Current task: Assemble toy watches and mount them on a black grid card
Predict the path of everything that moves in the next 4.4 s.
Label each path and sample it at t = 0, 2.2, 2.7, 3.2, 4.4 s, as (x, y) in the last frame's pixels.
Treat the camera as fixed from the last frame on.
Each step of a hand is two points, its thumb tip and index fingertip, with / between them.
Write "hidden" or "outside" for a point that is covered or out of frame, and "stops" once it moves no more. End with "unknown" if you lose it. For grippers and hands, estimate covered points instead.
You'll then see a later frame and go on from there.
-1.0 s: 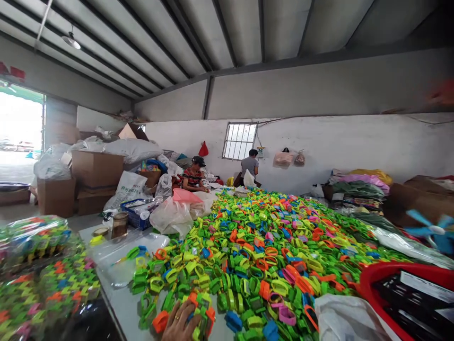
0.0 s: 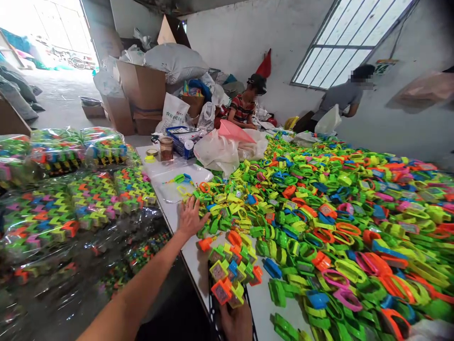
black grid card with toy watches: (231, 282) (233, 283) (232, 283) (227, 288) (218, 268)
orange toy watch: (221, 291) (217, 278) (216, 279) (209, 290) (201, 269)
right hand: (222, 296)/(220, 287) (222, 286)/(220, 273) (223, 287)/(221, 273) (219, 299)/(215, 284) (209, 279)/(207, 275)

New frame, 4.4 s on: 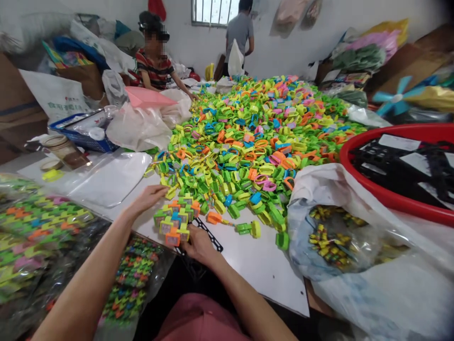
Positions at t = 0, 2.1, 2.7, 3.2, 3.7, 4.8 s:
black grid card with toy watches: (186, 228) (178, 224) stops
orange toy watch: (172, 239) hidden hidden hidden hidden (162, 224)
green toy watch: hidden (224, 216) (210, 222) (200, 208) (182, 218) hidden
left hand: (171, 191)/(171, 193) (173, 202)/(174, 193) (175, 203)/(174, 193) (174, 217)/(179, 211) (183, 218)/(182, 205) unknown

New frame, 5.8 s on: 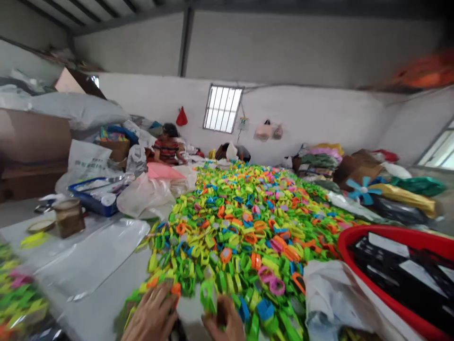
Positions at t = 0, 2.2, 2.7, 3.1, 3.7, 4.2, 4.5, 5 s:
black grid card with toy watches: (156, 317) hidden hidden (158, 324) outside (165, 335) (161, 340) (158, 318)
green toy watch: hidden hidden (234, 250) (221, 288) (197, 317) (179, 308) (174, 310) hidden
right hand: (205, 309)/(207, 306) (189, 265)/(186, 254) (232, 253)/(229, 246) (243, 296)/(241, 276) (188, 320)/(187, 319) (173, 326)/(172, 319) (188, 321)/(183, 317) (214, 286)/(211, 288)

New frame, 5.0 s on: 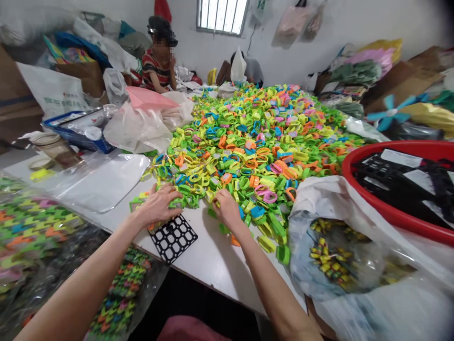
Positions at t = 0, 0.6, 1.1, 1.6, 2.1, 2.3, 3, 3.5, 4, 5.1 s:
yellow toy watch: hidden (211, 209) (198, 242) (211, 263) (206, 216) (180, 239) (172, 237) (163, 232) hidden hidden
green toy watch: hidden hidden hidden hidden hidden hidden (212, 213) (212, 213) hidden (164, 224)
left hand: (182, 210)/(181, 199) (183, 200)/(183, 200) (163, 195)/(163, 186) (163, 202)/(159, 190) (163, 202)/(159, 190) (163, 203)/(158, 190) (166, 218)/(176, 211) (169, 227)/(174, 215) (165, 234)/(167, 227) (168, 225)/(166, 215)
right hand: (214, 204)/(211, 205) (207, 217)/(210, 221) (201, 227)/(194, 226) (214, 248)/(202, 250) (191, 237)/(198, 237) (167, 245)/(170, 243) (163, 245)/(165, 243) (170, 244)/(167, 240) unknown

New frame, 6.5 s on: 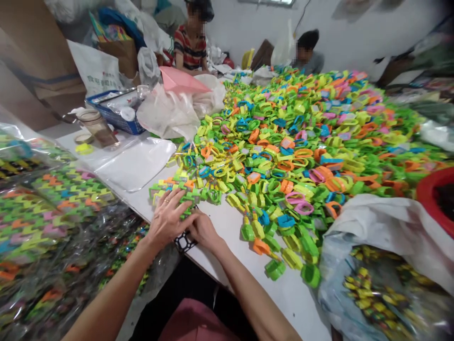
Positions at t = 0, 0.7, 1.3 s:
blue toy watch: hidden (220, 196) (193, 202)
left hand: (194, 213)/(193, 204) (196, 213)/(193, 199) (200, 211)/(198, 197)
right hand: (188, 223)/(184, 221) (210, 206)/(212, 202) (191, 218)/(187, 214)

